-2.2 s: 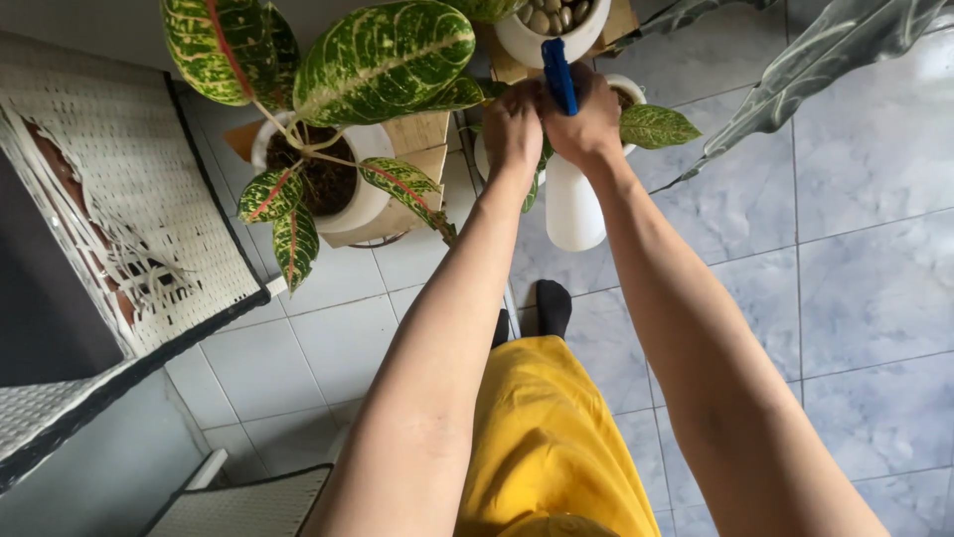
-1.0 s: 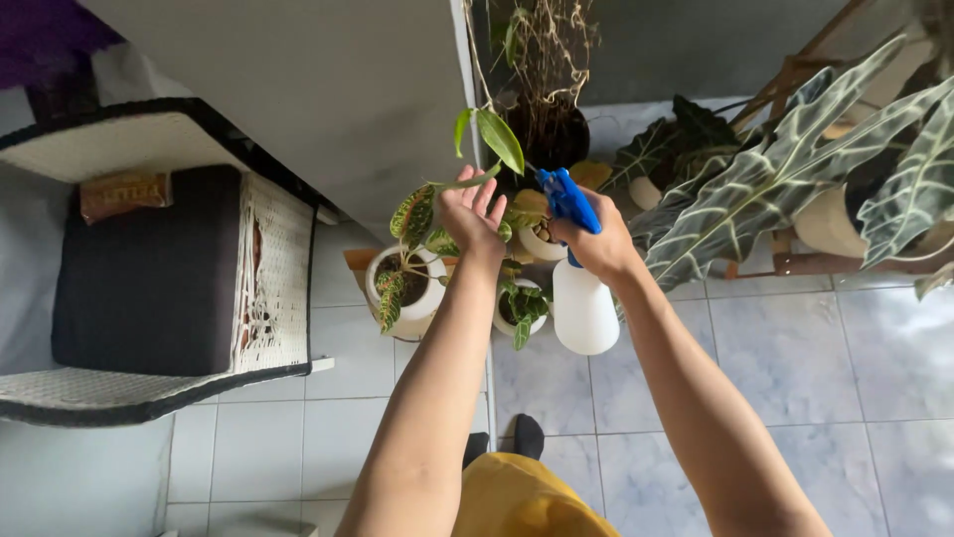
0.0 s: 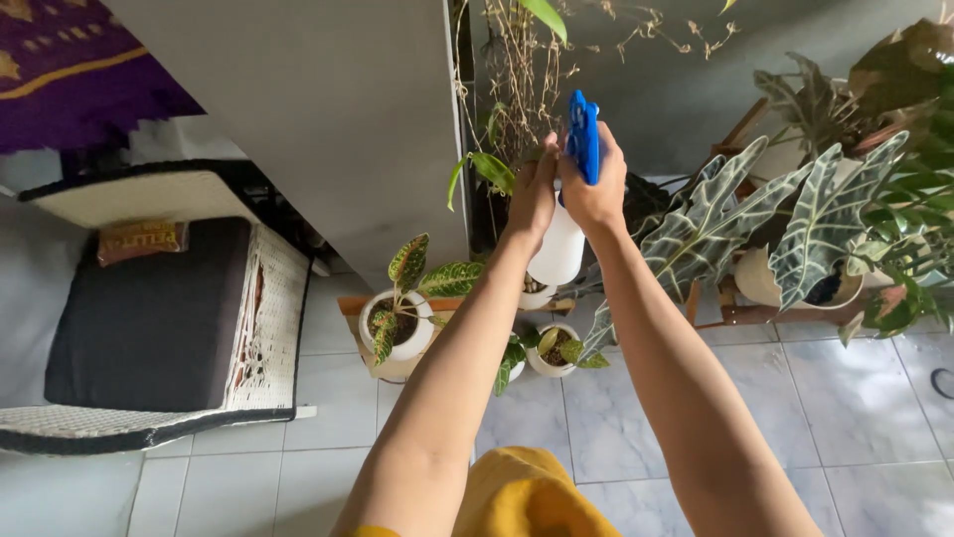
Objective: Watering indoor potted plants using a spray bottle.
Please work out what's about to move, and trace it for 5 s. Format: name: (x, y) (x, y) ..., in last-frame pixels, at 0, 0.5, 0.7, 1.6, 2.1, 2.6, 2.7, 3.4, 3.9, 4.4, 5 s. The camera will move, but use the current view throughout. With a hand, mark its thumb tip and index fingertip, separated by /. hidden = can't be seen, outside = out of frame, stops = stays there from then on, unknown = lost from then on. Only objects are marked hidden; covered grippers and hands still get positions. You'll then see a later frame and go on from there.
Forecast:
white spray bottle with blue trigger head: (566, 204) (571, 141) (567, 134) (600, 112) (622, 109) (635, 87) (634, 87) (649, 65) (639, 66) (619, 91) (611, 116)
left hand: (548, 147)/(559, 140) (577, 149)/(568, 99) (587, 156)/(567, 98) (625, 122)/(607, 75) (648, 123)/(626, 68) (660, 99)/(639, 48) (659, 98)/(640, 47) (672, 80)/(659, 25) (665, 82)/(647, 25) (647, 101)/(624, 46) (640, 128)/(618, 76)
right hand: (566, 148)/(570, 142) (572, 67)/(576, 61) (569, 64)/(574, 59) (612, 32)/(624, 21) (629, 29)/(642, 21) outside outside outside outside (622, 11)/(632, 5) (612, 45)/(626, 27)

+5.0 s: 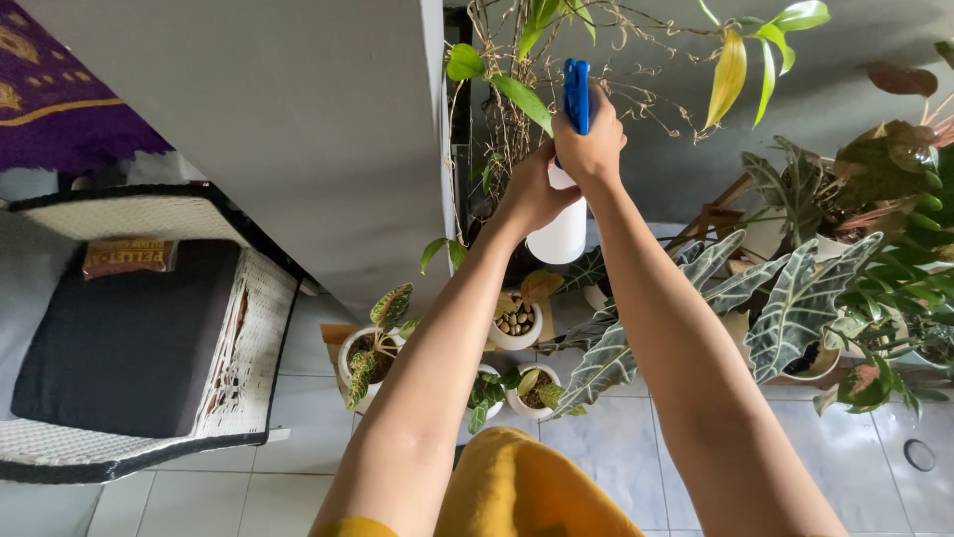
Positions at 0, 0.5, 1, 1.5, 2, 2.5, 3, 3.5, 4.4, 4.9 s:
white spray bottle with blue trigger head: (562, 176) (566, 200) (577, 223) (592, 236) (598, 246) (601, 250) (603, 234) (622, 199) (632, 163) (630, 157)
left hand: (588, 190)/(570, 139) (591, 208)/(570, 162) (599, 232)/(583, 192) (615, 246)/(599, 200) (620, 256)/(606, 211) (624, 261)/(609, 215) (629, 250)/(615, 197) (648, 217)/(639, 162) (648, 179)/(645, 123) (648, 172)/(644, 120)
right hand: (563, 113)/(577, 96) (559, 136)/(566, 132) (572, 159)/(577, 161) (591, 172)/(597, 176) (600, 184)/(604, 184) (599, 187)/(606, 189) (608, 172)/(615, 173) (636, 139)/(646, 133) (647, 107)/(657, 92) (643, 97)/(656, 79)

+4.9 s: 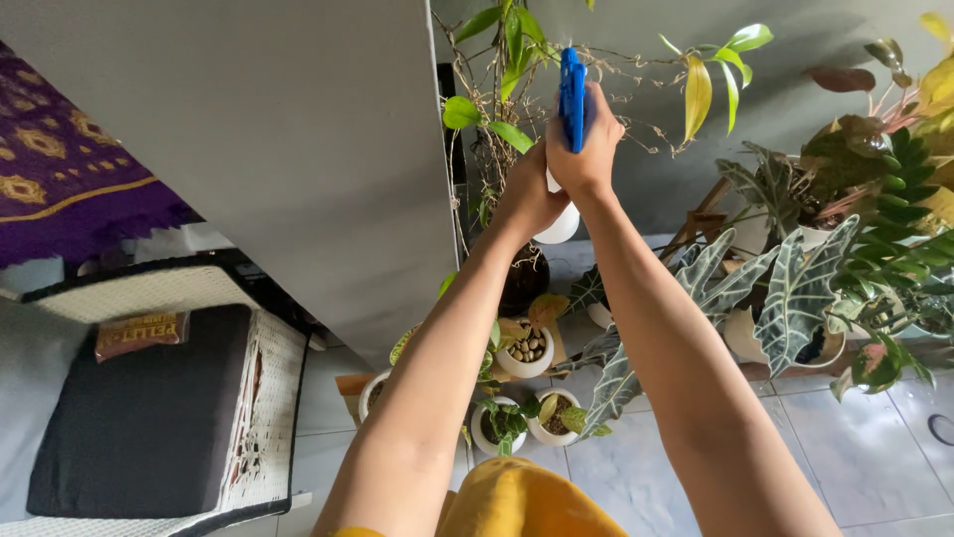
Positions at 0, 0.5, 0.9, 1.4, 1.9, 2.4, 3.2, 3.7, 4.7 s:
white spray bottle with blue trigger head: (559, 173) (559, 170) (560, 173) (561, 174) (546, 182) (544, 182) (549, 177) (549, 170) (594, 193)
left hand: (578, 183)/(566, 137) (576, 181)/(565, 137) (577, 183)/(567, 135) (581, 184)/(567, 141) (570, 189)/(555, 146) (572, 191)/(551, 145) (570, 186)/(554, 140) (574, 182)/(555, 131) (615, 204)/(609, 158)
right hand: (558, 118)/(566, 100) (559, 115)/(565, 100) (566, 113)/(574, 103) (566, 111)/(577, 105) (546, 118)/(556, 115) (544, 121)/(553, 113) (542, 108)/(550, 107) (547, 103)/(555, 98) (612, 128)/(619, 125)

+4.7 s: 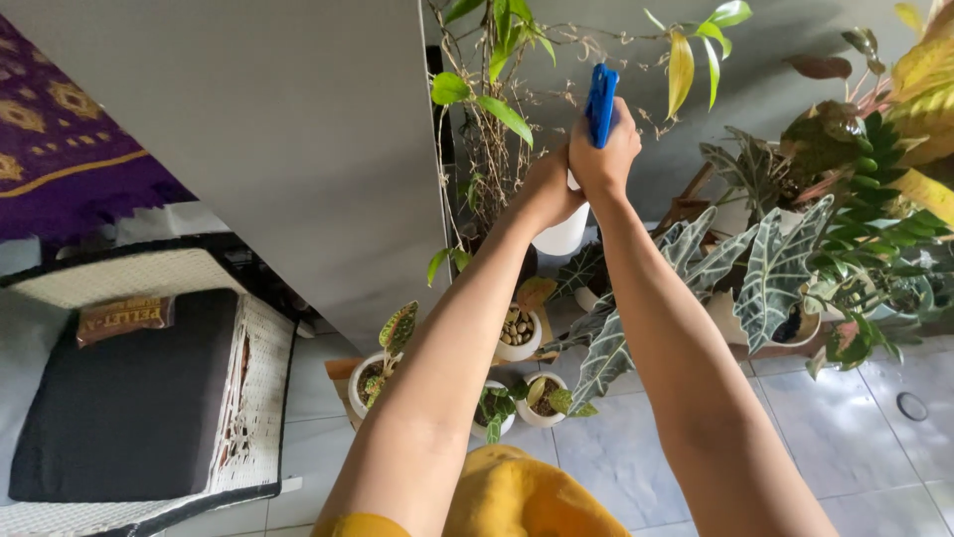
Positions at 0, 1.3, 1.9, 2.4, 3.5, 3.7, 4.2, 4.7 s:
white spray bottle with blue trigger head: (574, 178) (642, 199) (648, 204) (612, 215) (510, 247) (512, 246) (511, 267) (495, 334)
left hand: (594, 188)/(588, 142) (662, 210)/(662, 166) (668, 215)/(668, 174) (636, 225)/(625, 186) (534, 249)/(516, 218) (538, 249)/(518, 213) (533, 268)/(513, 234) (515, 337)/(498, 306)
right hand: (590, 112)/(597, 108) (670, 133)/(677, 134) (677, 138)/(682, 137) (622, 155)/(631, 151) (495, 191)/(503, 192) (505, 192)/(514, 193) (502, 214)/(506, 211) (488, 281)/(498, 279)

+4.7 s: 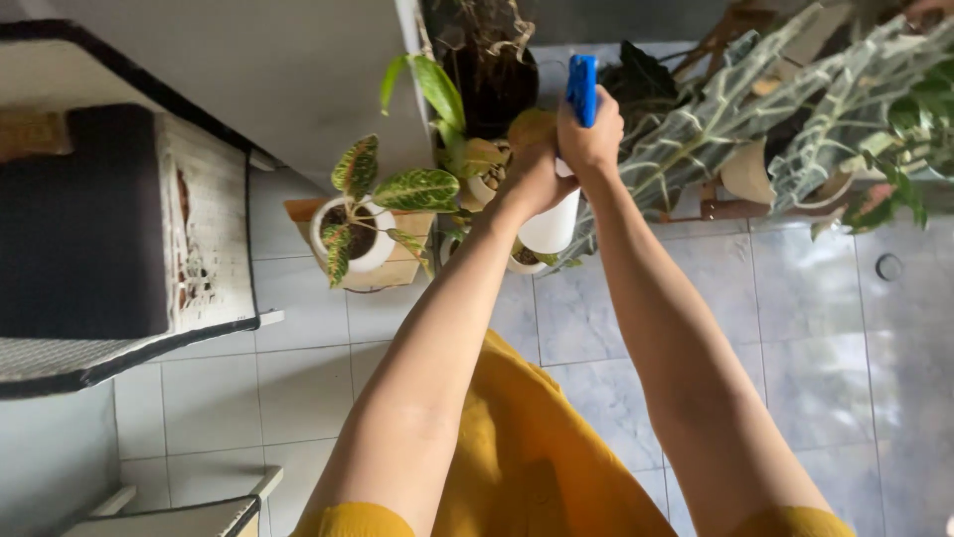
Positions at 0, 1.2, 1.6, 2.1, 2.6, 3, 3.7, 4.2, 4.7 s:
white spray bottle with blue trigger head: (562, 170) (528, 269) (506, 276) (508, 329) (548, 348) (637, 362) (692, 294) (691, 279) (703, 257)
left hand: (588, 177)/(573, 135) (551, 275)/(542, 233) (525, 285)/(517, 252) (524, 332)/(517, 302) (562, 353)/(556, 329) (648, 367)/(643, 343) (706, 305)/(701, 270) (704, 291)/(699, 253) (724, 266)/(721, 225)
right hand: (566, 99)/(577, 99) (528, 215)/(535, 206) (509, 235)/(517, 227) (518, 286)/(524, 286) (559, 311)/(566, 306) (651, 322)/(656, 315) (712, 251)/(718, 242) (711, 228)/(716, 224) (739, 195)/(742, 196)

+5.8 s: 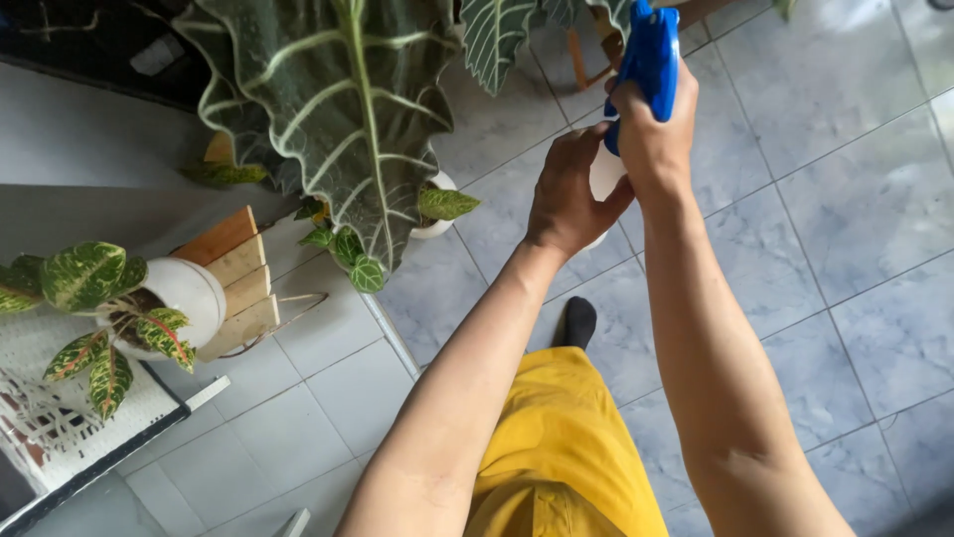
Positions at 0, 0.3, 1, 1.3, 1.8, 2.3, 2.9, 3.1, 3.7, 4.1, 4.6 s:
white spray bottle with blue trigger head: (614, 157) (626, 131) (632, 97) (661, 58) (635, 137) (587, 145) (483, 178) (478, 181) (544, 166) (586, 91) outside
left hand: (631, 180)/(605, 127) (646, 151)/(617, 91) (656, 104)/(622, 50) (687, 78)/(654, 17) (662, 137)/(635, 106) (615, 149)/(579, 111) (505, 168)/(459, 143) (499, 172)/(461, 154) (563, 158)/(527, 128) (615, 91)/(578, 49) outside
right hand: (622, 94)/(617, 65) (636, 46)/(628, 20) (607, 10)/outside outside (619, 60)/(621, 47) (561, 69)/(564, 59) (425, 122)/(427, 104) (420, 127)/(425, 112) (499, 106)/(502, 95) outside outside

